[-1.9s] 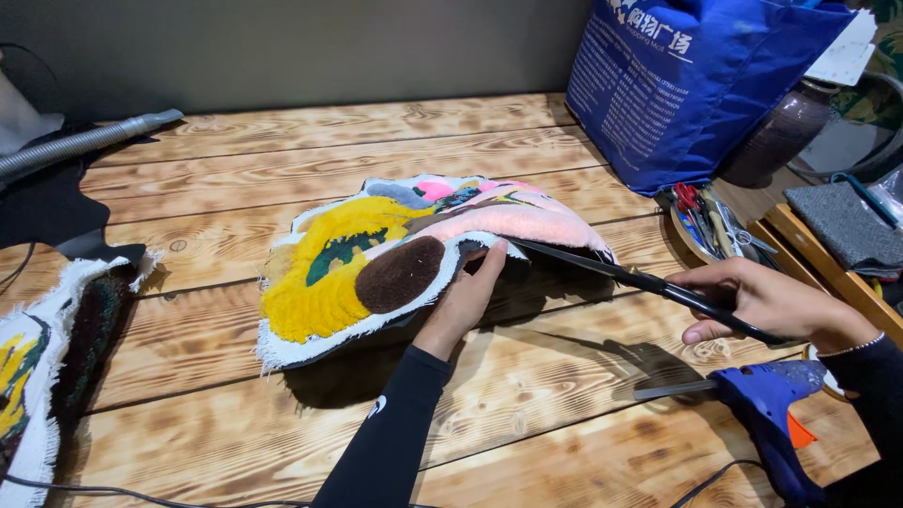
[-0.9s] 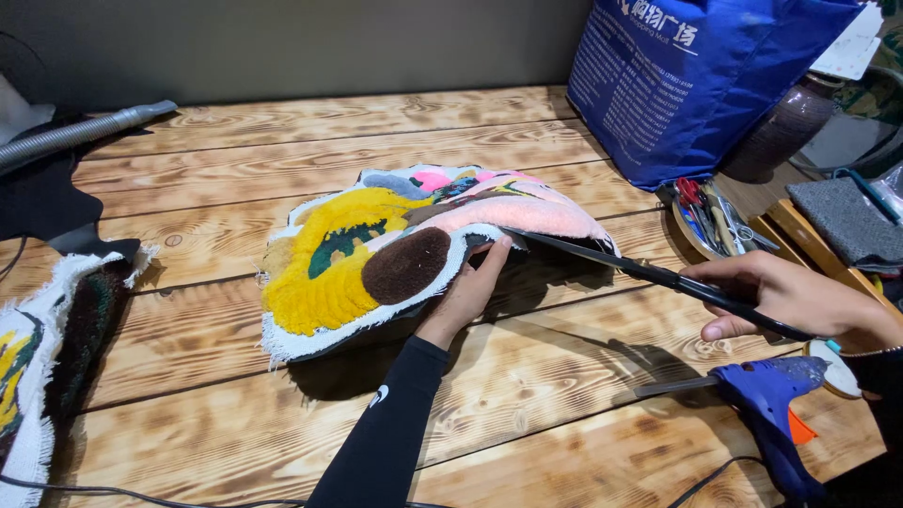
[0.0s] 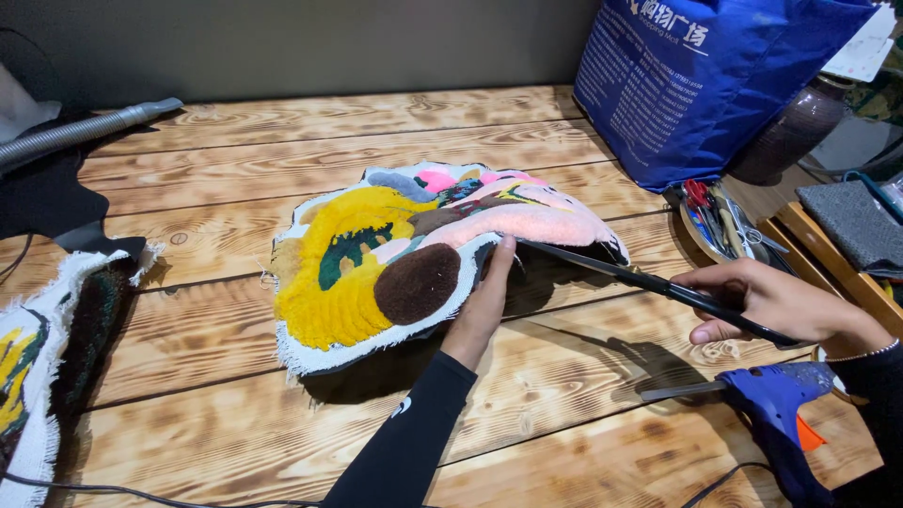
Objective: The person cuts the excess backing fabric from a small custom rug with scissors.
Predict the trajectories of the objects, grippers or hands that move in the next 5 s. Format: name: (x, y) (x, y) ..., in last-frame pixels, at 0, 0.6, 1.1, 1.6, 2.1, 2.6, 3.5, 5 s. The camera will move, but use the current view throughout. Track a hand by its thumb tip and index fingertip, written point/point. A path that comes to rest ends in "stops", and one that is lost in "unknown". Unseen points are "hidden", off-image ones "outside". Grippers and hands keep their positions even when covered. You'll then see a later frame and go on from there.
large black scissors: (641, 278) (637, 268) (634, 277) (633, 284) (624, 295) (623, 296) (621, 299) (615, 318)
left hand: (510, 241)/(513, 232) (485, 228)/(486, 218) (489, 225)/(490, 212) (495, 232)/(504, 225) (499, 231)/(505, 227) (497, 232)/(503, 224) (503, 240)/(507, 232) (502, 272)/(510, 274)
right hand: (679, 337)/(676, 290) (671, 342)/(665, 276) (662, 343)/(659, 289) (663, 351)/(655, 293) (660, 359)/(647, 314) (660, 365)/(647, 310) (655, 366)/(648, 325) (653, 385)/(643, 334)

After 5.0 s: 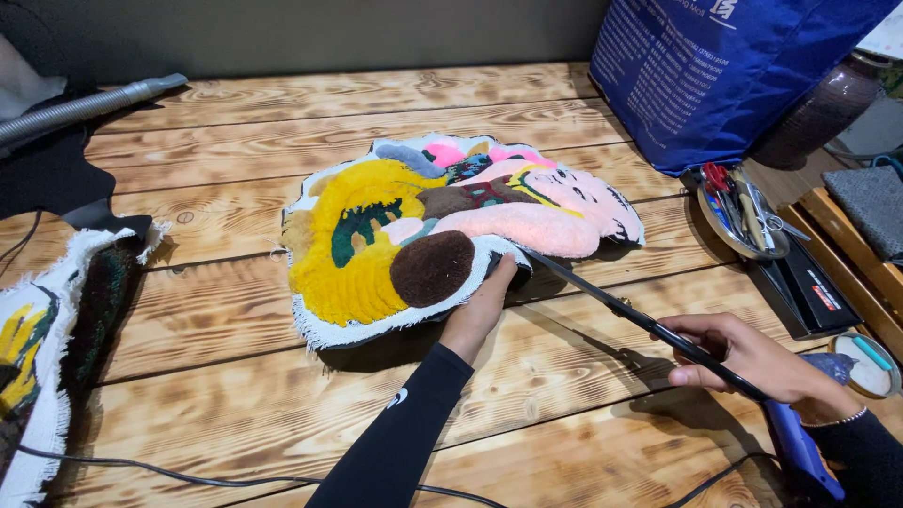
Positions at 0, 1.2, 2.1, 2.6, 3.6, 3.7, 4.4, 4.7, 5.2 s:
large black scissors: (625, 309) (605, 319) stops
left hand: (510, 260)/(518, 262) (483, 264)/(489, 265) stops
right hand: (662, 378)/(653, 325) (641, 386)/(633, 336) (638, 377)/(636, 335) (641, 388)/(630, 332) (642, 381)/(631, 332) (638, 380)/(631, 338) (647, 379)/(620, 340) (655, 371)/(619, 341) (647, 376)/(621, 340)

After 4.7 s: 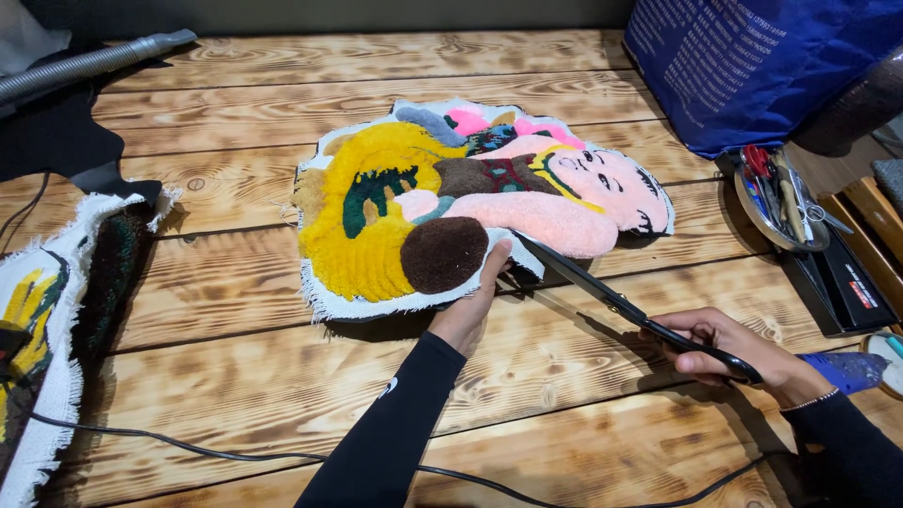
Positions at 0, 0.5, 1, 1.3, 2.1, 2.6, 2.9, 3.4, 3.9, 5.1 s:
colorful tufted figure rug: (466, 186) (465, 185) (466, 185) (467, 183) (465, 184) (452, 185) (448, 186) stops
large black scissors: (621, 305) (618, 305) (616, 305) (623, 303) (623, 296) (610, 294) (599, 297) (591, 304) (598, 286) (600, 264)
left hand: (507, 247)/(512, 250) (507, 245)/(510, 245) (507, 245)/(509, 245) (507, 246)/(511, 252) (505, 244)/(508, 249) (486, 235)/(493, 244) (470, 244)/(471, 241) (471, 248)/(472, 244) (470, 248)/(470, 242) (466, 248)/(465, 242)
right hand: (676, 366)/(637, 332) (667, 371)/(640, 331) (656, 369)/(633, 335) (671, 372)/(648, 328) (666, 360)/(652, 320) (660, 359)/(642, 316) (652, 361)/(640, 314) (631, 372)/(620, 323) (638, 347)/(627, 299) (646, 321)/(627, 273)

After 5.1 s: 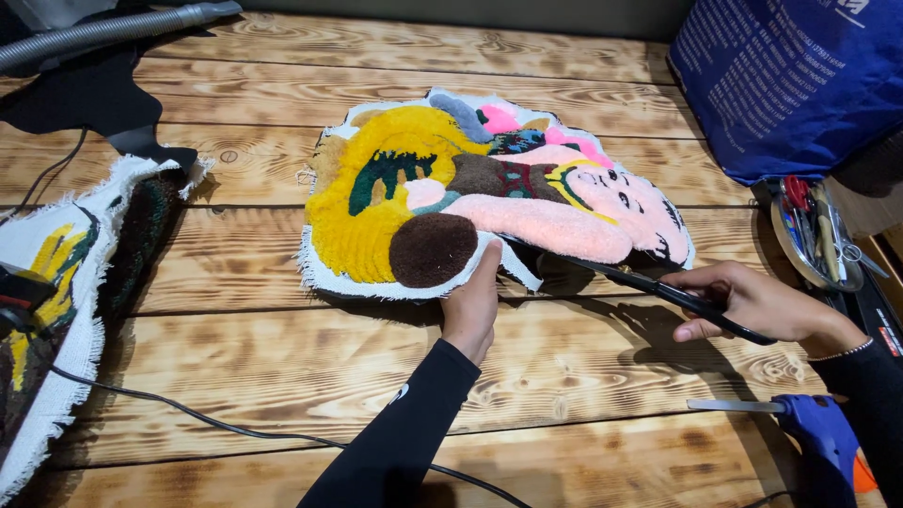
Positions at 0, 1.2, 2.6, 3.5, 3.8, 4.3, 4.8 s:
colorful tufted figure rug: (478, 183) (454, 182) (451, 175) (452, 171) stops
large black scissors: (626, 277) (595, 292) (588, 298) (573, 288) (572, 283) stops
left hand: (494, 246)/(493, 240) (452, 243)/(451, 240) (451, 240)/(454, 242) (451, 235)/(456, 241) (451, 234)/(447, 228) (450, 234)/(446, 235) (453, 238)/(450, 235)
right hand: (670, 338)/(654, 288) (635, 364)/(621, 299) (642, 340)/(629, 335) (613, 347)/(601, 305) (629, 334)/(594, 298) (618, 336)/(603, 306) (615, 337)/(600, 305)

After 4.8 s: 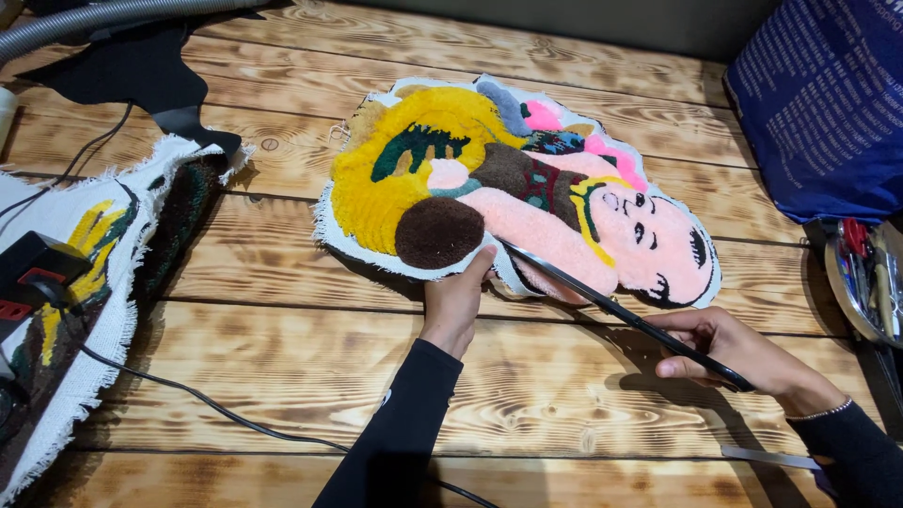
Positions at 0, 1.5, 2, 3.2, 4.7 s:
large black scissors: (611, 305) (598, 302) (606, 306) (595, 311) (575, 320)
right hand: (652, 369)/(636, 333) (638, 366)/(621, 322) (648, 360)/(617, 326) (631, 373)/(609, 331) (607, 386)/(596, 378)

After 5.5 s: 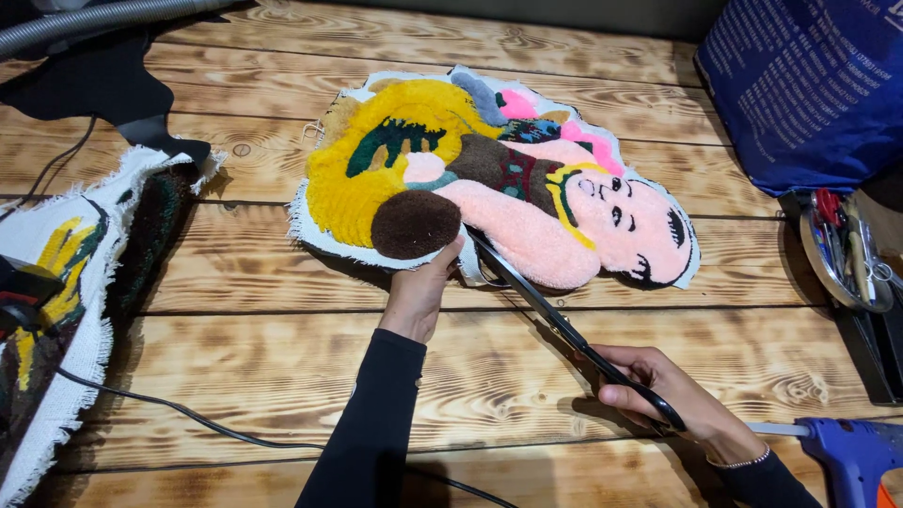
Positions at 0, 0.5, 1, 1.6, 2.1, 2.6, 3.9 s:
colorful tufted figure rug: (477, 169) (481, 171) (478, 171) (479, 172) (480, 171) (480, 171) (467, 185)
large black scissors: (562, 325) (562, 322) (553, 330) (550, 331) (552, 330) (552, 330) (584, 338)
left hand: (460, 241)/(453, 231) (463, 242)/(457, 232) (464, 241)/(458, 230) (465, 244)/(457, 232) (463, 244)/(458, 233) (464, 244)/(457, 230) (417, 253)/(408, 249)
right hand: (596, 394)/(580, 359) (597, 392)/(575, 373) (584, 388)/(566, 386) (574, 389)/(561, 390) (570, 390)/(558, 384) (568, 392)/(554, 375) (609, 417)/(595, 385)

